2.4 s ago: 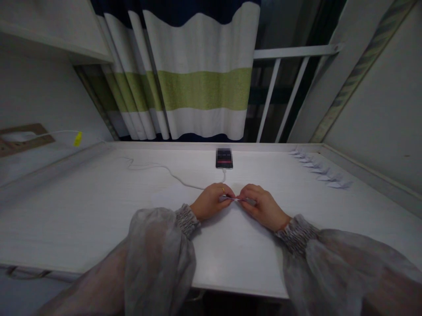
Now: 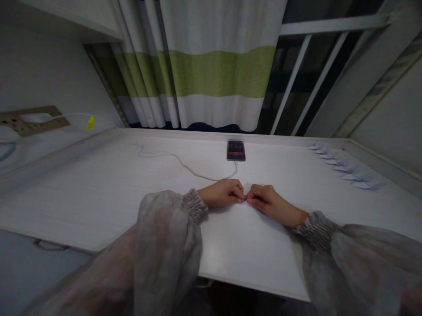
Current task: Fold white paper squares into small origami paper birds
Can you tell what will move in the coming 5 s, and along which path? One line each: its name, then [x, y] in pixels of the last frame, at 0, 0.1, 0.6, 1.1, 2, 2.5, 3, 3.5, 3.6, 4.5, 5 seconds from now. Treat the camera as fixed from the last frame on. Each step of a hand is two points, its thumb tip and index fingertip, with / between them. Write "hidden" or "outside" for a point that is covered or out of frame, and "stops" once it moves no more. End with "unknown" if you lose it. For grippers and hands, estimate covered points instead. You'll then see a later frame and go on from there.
right hand: [247, 199]/[248, 204] [247, 199]/[248, 204] [248, 199]/[246, 202] [249, 200]/[249, 202] [250, 199]/[248, 201] [251, 200]/[249, 201] [250, 200]/[249, 197] [253, 202]/[251, 201] [250, 200]/[251, 200] [259, 191]/[256, 187] [251, 202]/[247, 198]

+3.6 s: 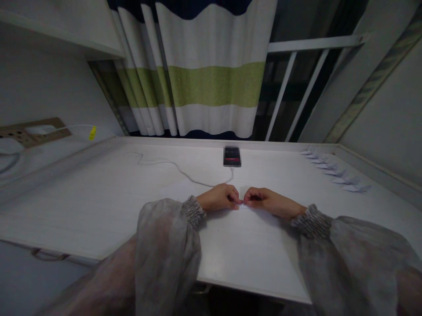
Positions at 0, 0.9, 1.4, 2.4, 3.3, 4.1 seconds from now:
right hand: [246, 205]/[247, 205] [255, 196]/[251, 192] [247, 207]/[244, 203] [249, 205]/[240, 207] [250, 202]/[245, 199] [247, 206]/[245, 209]

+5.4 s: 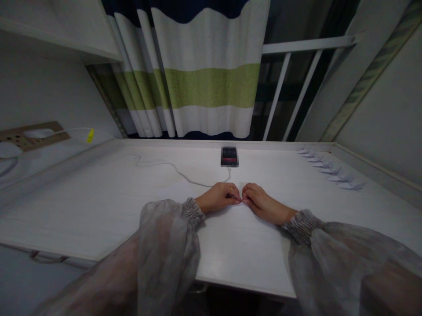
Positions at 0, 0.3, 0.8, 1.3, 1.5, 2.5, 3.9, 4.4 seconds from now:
left hand: [240, 203]/[242, 204] [238, 202]/[241, 204] [240, 203]/[241, 204] [240, 203]/[240, 201] [240, 203]/[239, 200] [239, 204]/[243, 193] [239, 205]/[242, 196] [238, 205]/[241, 200]
right hand: [244, 200]/[244, 204] [244, 199]/[243, 203] [244, 200]/[243, 203] [244, 199]/[243, 202] [244, 199]/[243, 201] [244, 200]/[243, 201] [240, 202]/[241, 198] [251, 198]/[248, 197]

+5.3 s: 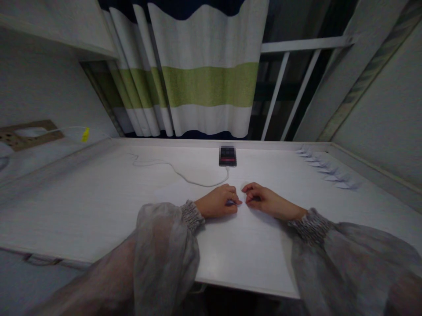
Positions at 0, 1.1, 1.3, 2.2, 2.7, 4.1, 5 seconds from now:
white folded origami paper: [241, 204] [241, 202] [241, 201] [240, 202] [239, 199] [235, 202] [240, 193]
left hand: [236, 207]/[242, 207] [241, 204]/[240, 200] [239, 203]/[239, 198] [235, 205]/[239, 201] [235, 205]/[241, 197] [236, 189]/[235, 188] [244, 191]/[240, 189]
right hand: [248, 204]/[248, 206] [244, 203]/[246, 202] [244, 202]/[247, 200] [247, 205]/[246, 202] [244, 198]/[241, 200] [241, 203]/[237, 198] [243, 192]/[244, 177]

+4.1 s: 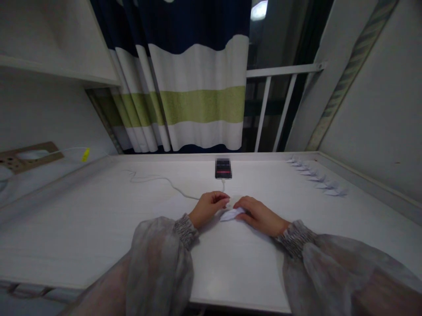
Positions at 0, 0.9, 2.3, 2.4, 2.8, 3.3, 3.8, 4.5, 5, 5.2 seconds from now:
white folded origami paper: [231, 214] [235, 205] [235, 199] [235, 200] [234, 199] [235, 196] [237, 201] [233, 200] [236, 199] [237, 198]
left hand: [231, 201]/[231, 201] [238, 204]/[235, 202] [236, 200]/[231, 196] [236, 200]/[231, 196] [235, 199]/[228, 195] [237, 201]/[230, 197] [239, 207]/[233, 205] [234, 203]/[231, 207] [236, 201]/[236, 205] [237, 201]/[236, 203]
right hand: [237, 216]/[233, 210] [238, 204]/[237, 189] [239, 197]/[241, 199] [239, 198]/[241, 200] [239, 199]/[240, 200] [238, 198]/[240, 201] [239, 203]/[242, 207] [236, 206]/[236, 211] [236, 204]/[239, 206] [237, 203]/[239, 206]

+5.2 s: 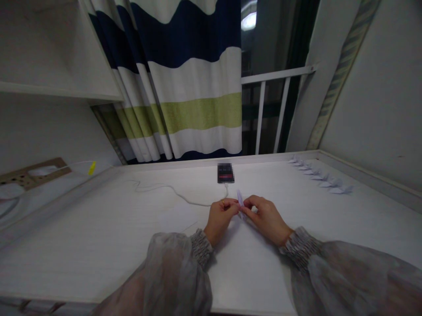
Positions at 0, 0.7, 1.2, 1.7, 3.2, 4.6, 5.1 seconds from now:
left hand: [241, 205]/[240, 207] [242, 204]/[240, 205] [243, 206]/[238, 204] [241, 204]/[236, 201] [241, 205]/[236, 203] [241, 204]/[233, 201] [240, 203]/[233, 200]

